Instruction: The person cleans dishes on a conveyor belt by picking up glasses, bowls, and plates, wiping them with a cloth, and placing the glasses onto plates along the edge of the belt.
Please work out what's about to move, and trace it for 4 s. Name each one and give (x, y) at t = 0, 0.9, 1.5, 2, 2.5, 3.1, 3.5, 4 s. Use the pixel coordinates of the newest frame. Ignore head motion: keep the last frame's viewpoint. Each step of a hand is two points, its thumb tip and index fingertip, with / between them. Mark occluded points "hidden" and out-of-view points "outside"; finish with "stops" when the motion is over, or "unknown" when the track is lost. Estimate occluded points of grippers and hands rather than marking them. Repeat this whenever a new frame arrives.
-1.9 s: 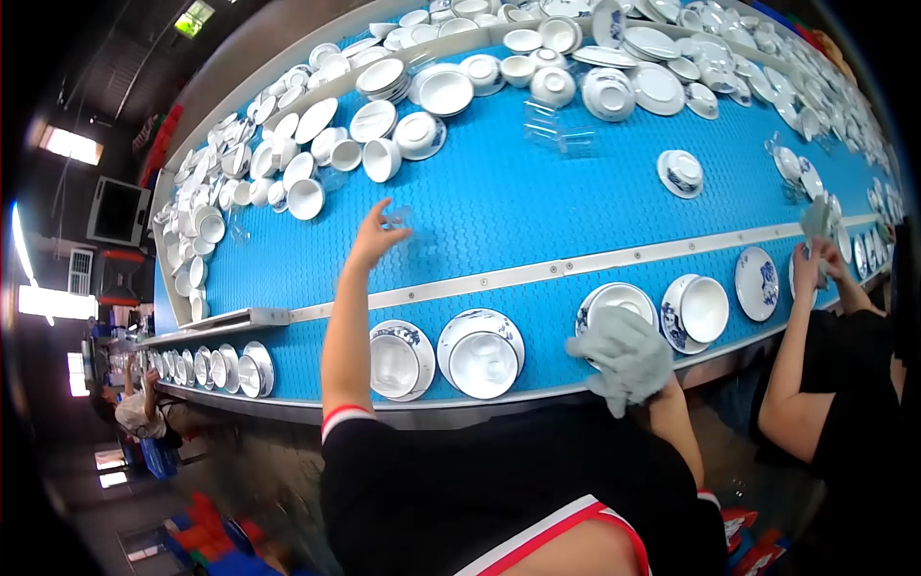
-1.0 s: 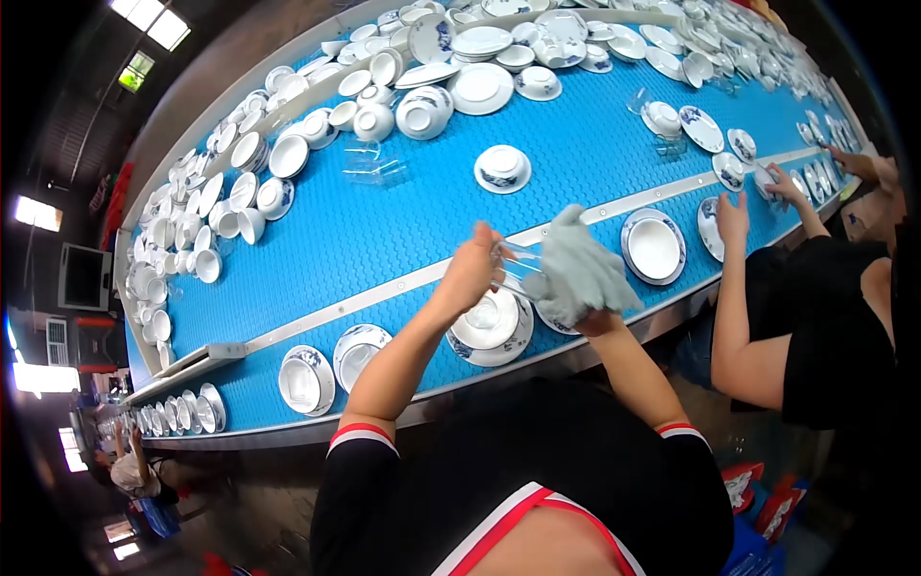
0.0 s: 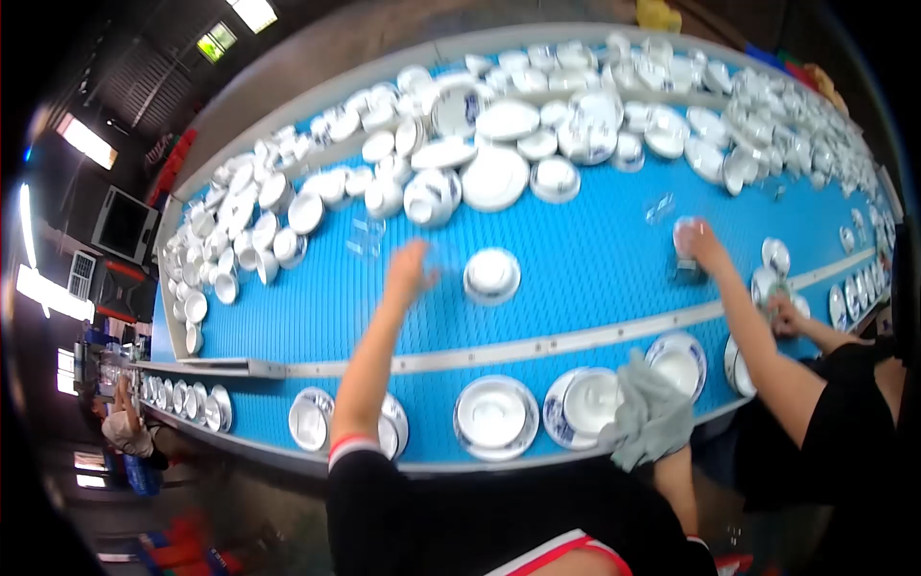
grey and green cloth bunch: (649, 412) (768, 350) (811, 368) (838, 327) (832, 289) (842, 315) (846, 304) (860, 273)
clear drinking glass: (436, 264) (659, 341) (668, 359) (660, 377) stops
green-tinted drinking glass: (688, 269) (688, 269) (688, 269) (799, 314) (808, 291) (817, 285) (814, 290) (809, 278)
left hand: (438, 274)/(430, 249) (732, 314)/(722, 308) (751, 336)/(763, 302) (812, 318)/(825, 298) (830, 261)/(822, 275) (855, 272)/(843, 260) (858, 275)/(849, 266) (844, 249)/(844, 268)
right hand: (639, 393)/(631, 375) (755, 364)/(758, 342) (802, 350)/(801, 349) (837, 321)/(826, 314) (823, 298)/(826, 286) (840, 295)/(836, 288) (841, 289)/(840, 286) (855, 271)/(855, 266)

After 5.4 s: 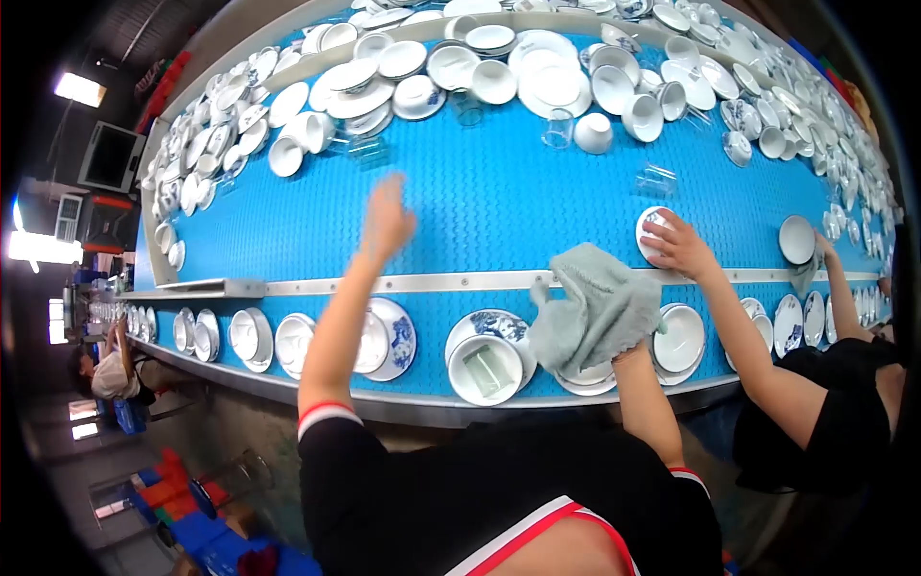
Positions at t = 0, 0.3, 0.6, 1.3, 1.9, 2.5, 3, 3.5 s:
grey and green cloth bunch: (594, 308) (658, 292) (680, 309) (782, 297) (789, 339) (817, 313) (821, 331) (862, 303)
green-tinted drinking glass: (368, 151) (493, 208) (631, 289) (685, 300) (637, 332) (616, 341) stops
clear drinking glass: (655, 181) (655, 181) (655, 181) (655, 181) (655, 181) (626, 157) (781, 320) (784, 300)
left hand: (407, 209)/(403, 179) (401, 149)/(406, 131) (624, 293)/(622, 270) (765, 275)/(740, 281) (737, 350)/(738, 317) (664, 167)/(670, 146) (834, 319)/(828, 303) (844, 276)/(838, 288)
right hand: (563, 304)/(560, 267) (642, 273)/(633, 263) (663, 289)/(646, 285) (772, 303)/(772, 291) (781, 326)/(774, 321) (810, 313)/(809, 296) (816, 319)/(816, 310) (861, 311)/(857, 297)

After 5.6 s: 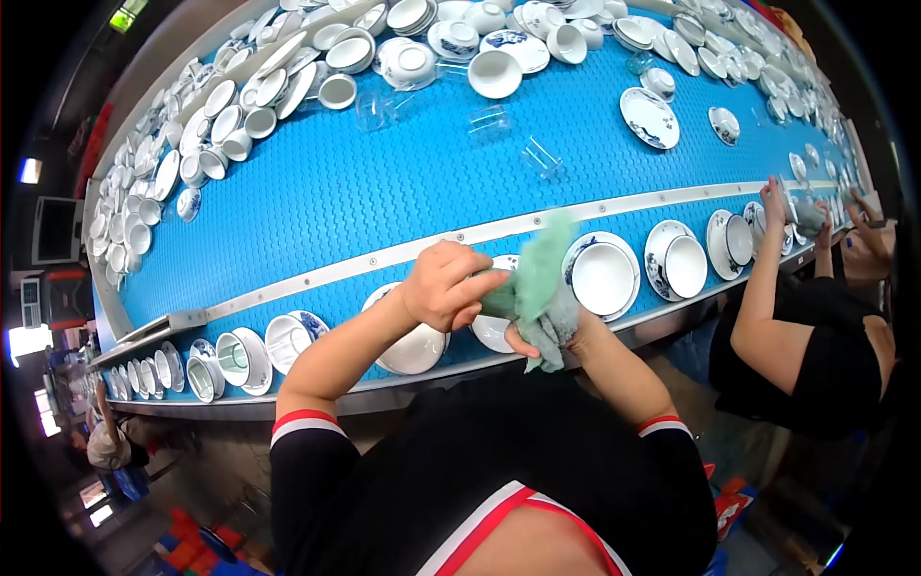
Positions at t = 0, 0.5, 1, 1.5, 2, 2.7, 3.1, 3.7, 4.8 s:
grey and green cloth bunch: (541, 292) (633, 223) (630, 307) (698, 214) (728, 211) (784, 196) (793, 236) (801, 196) (831, 197)
clear drinking glass: (492, 292) (521, 256) (531, 283) (446, 325) stops
clear drinking glass: (489, 124) (489, 124) (489, 124) (489, 124) (600, 146) (692, 210) (697, 229) (575, 295) (575, 295)
clear drinking glass: (543, 158) (543, 158) (543, 158) (543, 158) (543, 158) (543, 158) (543, 158) (543, 158) (769, 200)
left hand: (484, 304)/(505, 274) (534, 209)/(542, 205) (612, 280)/(606, 235) (525, 178)/(509, 145) (639, 161)/(642, 133) (749, 174)/(749, 193) (789, 224)/(784, 192) (656, 135)/(634, 126) (828, 192)/(817, 179)
right hand: (517, 296)/(498, 293) (606, 254)/(607, 229) (614, 277)/(596, 276) (712, 241)/(678, 182) (732, 195)/(713, 191) (778, 206)/(779, 198) (785, 219)/(780, 226) (812, 199)/(790, 182) (830, 205)/(832, 199)

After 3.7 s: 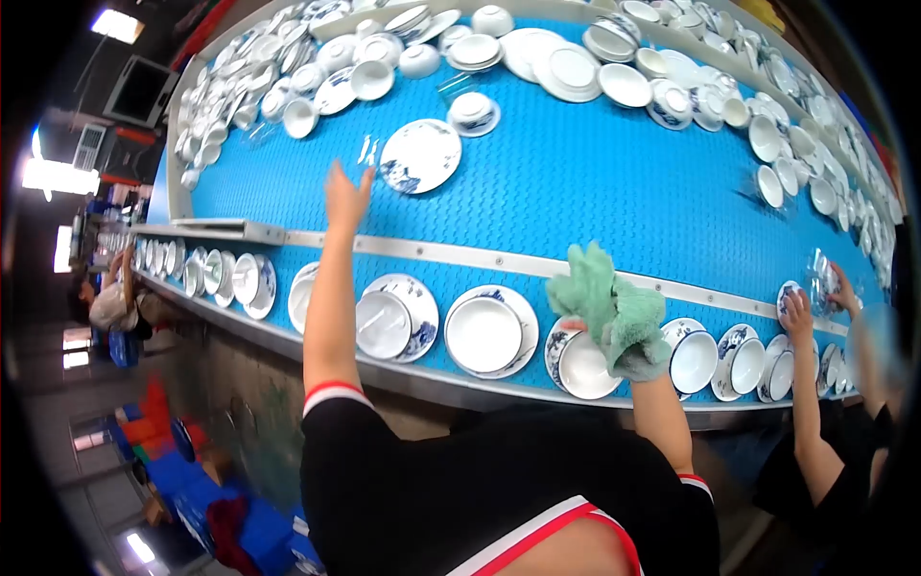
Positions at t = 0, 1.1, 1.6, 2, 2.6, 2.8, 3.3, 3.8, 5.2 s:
grey and green cloth bunch: (610, 310) (792, 348) (805, 289) (791, 205) (828, 327) (822, 370) (827, 273) (856, 354) (881, 355)
clear drinking glass: (368, 153) (669, 310) (448, 315) (436, 328) stops
clear drinking glass: hidden (795, 212) (795, 212) (774, 202) (755, 315) (732, 329) (604, 358) (567, 359) (567, 359)
clear drinking glass: hidden (823, 269) (823, 269) (823, 269) (823, 269) (823, 269) (803, 272) (819, 324) (731, 368)
clear drinking glass: hidden hidden (825, 314) (825, 314) (825, 314) (825, 314) (825, 314) hidden (805, 295)
left hand: (369, 176)/(339, 168) (784, 336)/(768, 301) (630, 357)/(606, 346) (763, 317)/(762, 302) (836, 322)/(825, 317) (832, 348)/(829, 329) (795, 363)/(799, 359) (871, 330)/(868, 327) (856, 327)/(862, 314)
right hand: (638, 324)/(595, 273) (783, 364)/(791, 355) (805, 281)/(802, 266) (789, 212)/(794, 195) (825, 326)/(826, 323) (823, 353)/(817, 350) (828, 267)/(824, 260) (855, 347)/(853, 339) (884, 350)/(881, 342)

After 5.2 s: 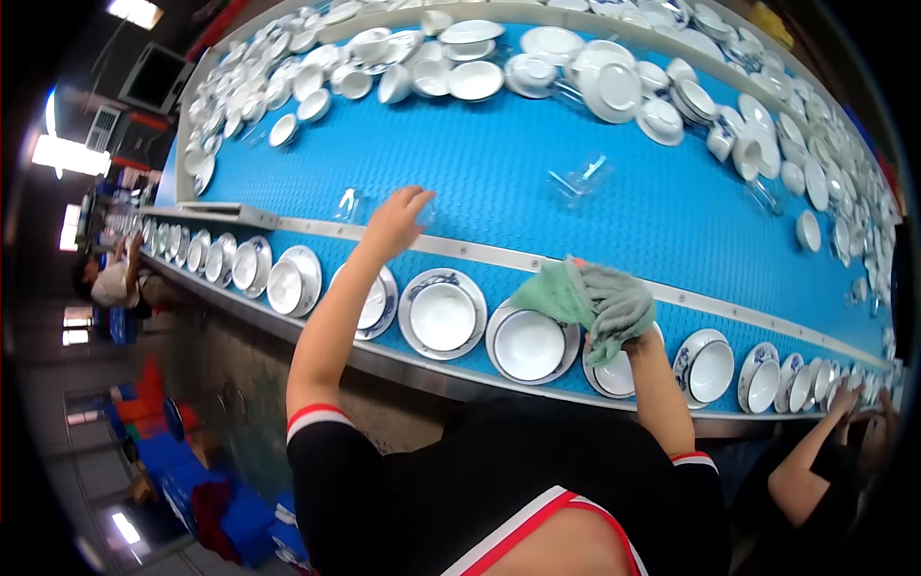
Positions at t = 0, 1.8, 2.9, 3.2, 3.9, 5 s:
grey and green cloth bunch: (590, 302) (734, 340) (791, 389) (836, 303) (851, 331) (864, 368)
clear drinking glass: (420, 212) (458, 319) (458, 319) (458, 319) (458, 319) hidden
clear drinking glass: (566, 186) (707, 325) (664, 361) stops
clear drinking glass: (593, 174) (593, 174) (773, 372) (737, 370) (751, 373) (751, 373)
clear drinking glass: hidden (827, 254) (827, 254) (823, 255) (789, 320) (648, 366)
clear drinking glass: hidden hidden (848, 295) (848, 295) (848, 295) (806, 340)
left hand: (423, 230)/(435, 204) (720, 335)/(720, 315) (799, 376)/(798, 352) (760, 381)/(761, 366) (855, 333)/(843, 324) (857, 364)/(866, 351)
right hand: (595, 290)/(584, 268) (721, 347)/(726, 325) (792, 357)/(785, 362) (837, 294)/(837, 283) (848, 331)/(849, 330) (863, 366)/(861, 368)

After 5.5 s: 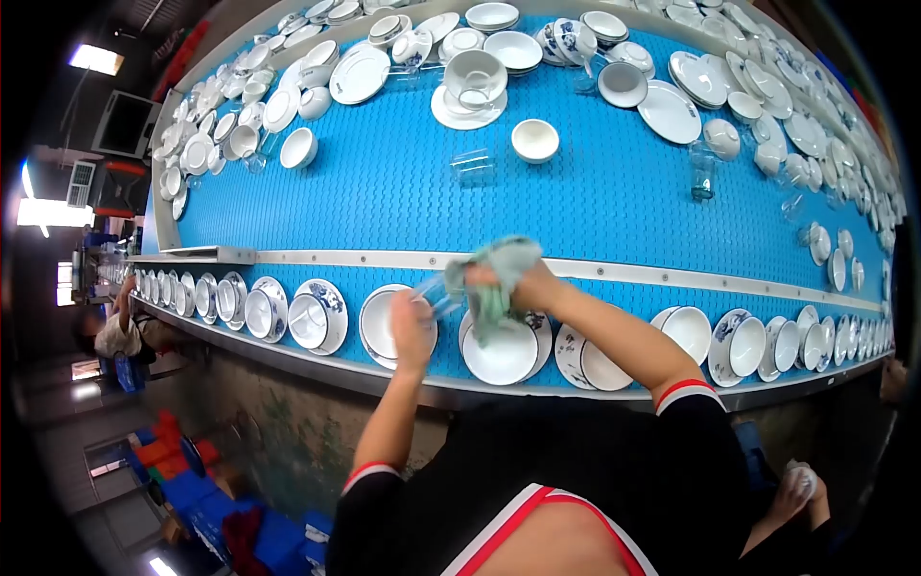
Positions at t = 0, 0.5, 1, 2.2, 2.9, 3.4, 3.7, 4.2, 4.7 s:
grey and green cloth bunch: (492, 282) (511, 227) (709, 270) (782, 172) (805, 242) (840, 295) (833, 318) (863, 321) (893, 324)
clear drinking glass: (437, 295) (395, 329) (395, 329) (395, 329) (395, 329) (395, 329) (395, 329) hidden hidden
clear drinking glass: (473, 167) (451, 220) (615, 276) (498, 349) (498, 349) (498, 349) (498, 349) (498, 349) hidden
clear drinking glass: hidden hidden hidden (774, 188) (760, 330) (774, 351) stops
clear drinking glass: hidden hidden hidden hidden (767, 191) (782, 276) (784, 325) (774, 344) (774, 344)
green-tinted drinking glass: hidden hidden hidden hidden (812, 235) (812, 235) (812, 235) (812, 235) (845, 248)
left hand: (408, 304)/(417, 302) (461, 286)/(439, 260) (661, 252)/(658, 265) (783, 284)/(793, 267) (768, 324)/(763, 320) (819, 294)/(806, 286) (841, 328)/(829, 305) (827, 308)/(832, 276) (840, 260)/(843, 243)
right hand: (487, 283)/(474, 269) (499, 216)/(489, 214) (691, 282)/(681, 269) (785, 169)/(782, 166) (800, 251)/(808, 222) (840, 291)/(843, 287) (832, 319)/(834, 307) (863, 333)/(862, 322) (895, 328)/(890, 322)

